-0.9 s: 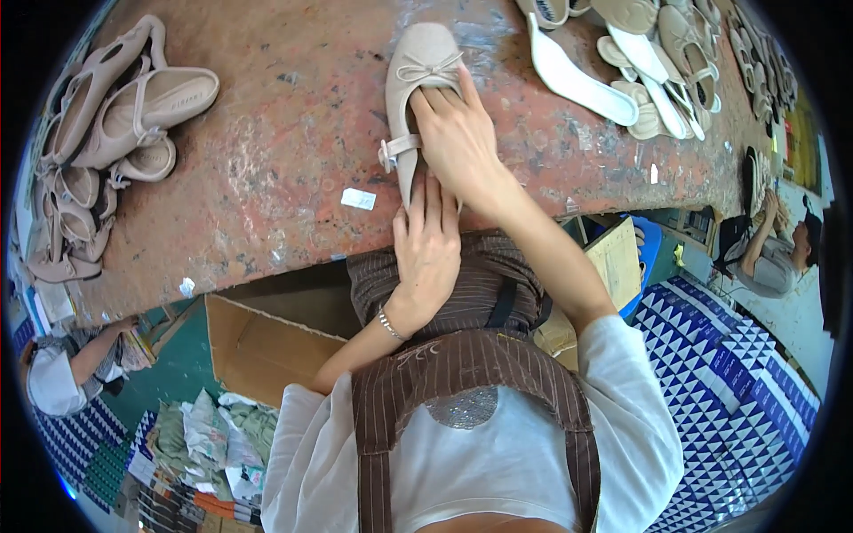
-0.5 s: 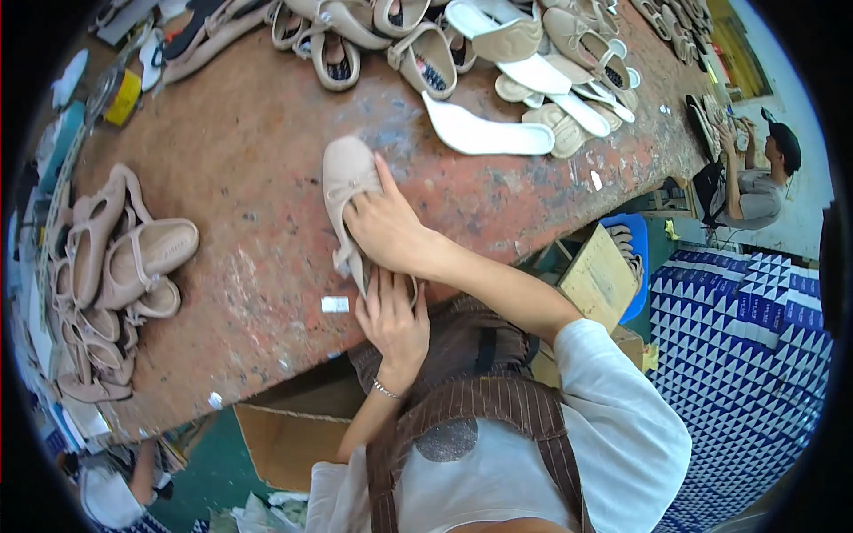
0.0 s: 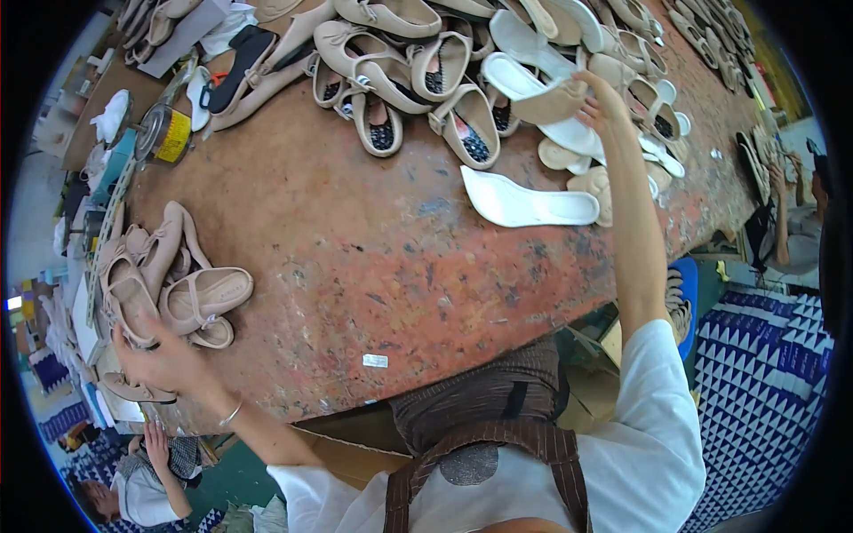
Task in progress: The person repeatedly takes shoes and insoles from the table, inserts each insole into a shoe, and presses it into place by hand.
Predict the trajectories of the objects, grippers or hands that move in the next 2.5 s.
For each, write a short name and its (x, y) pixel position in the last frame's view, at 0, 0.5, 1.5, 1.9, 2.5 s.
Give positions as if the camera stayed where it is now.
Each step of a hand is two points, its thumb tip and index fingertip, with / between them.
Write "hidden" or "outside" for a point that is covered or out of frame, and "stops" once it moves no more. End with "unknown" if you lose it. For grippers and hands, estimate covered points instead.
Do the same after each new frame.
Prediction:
beige bow flat shoe with dark patterned footbed: (376, 120) (358, 91) (318, 256) (315, 243) (373, 356)
white and tan insole: (549, 101) (566, 125) (696, 207) (562, 326) (422, 337)
white insole: (549, 117) (537, 86) (578, 204) (483, 207) (483, 207)
left hand: (146, 294)/(128, 302) (351, 105)/(326, 85) (529, 253)/(540, 182) (342, 278)/(323, 269) (355, 386)/(324, 378)
right hand: (576, 73)/(579, 82) (593, 128)/(592, 114) (727, 185)/(691, 151) (588, 272)/(549, 270) (416, 352)/(395, 348)

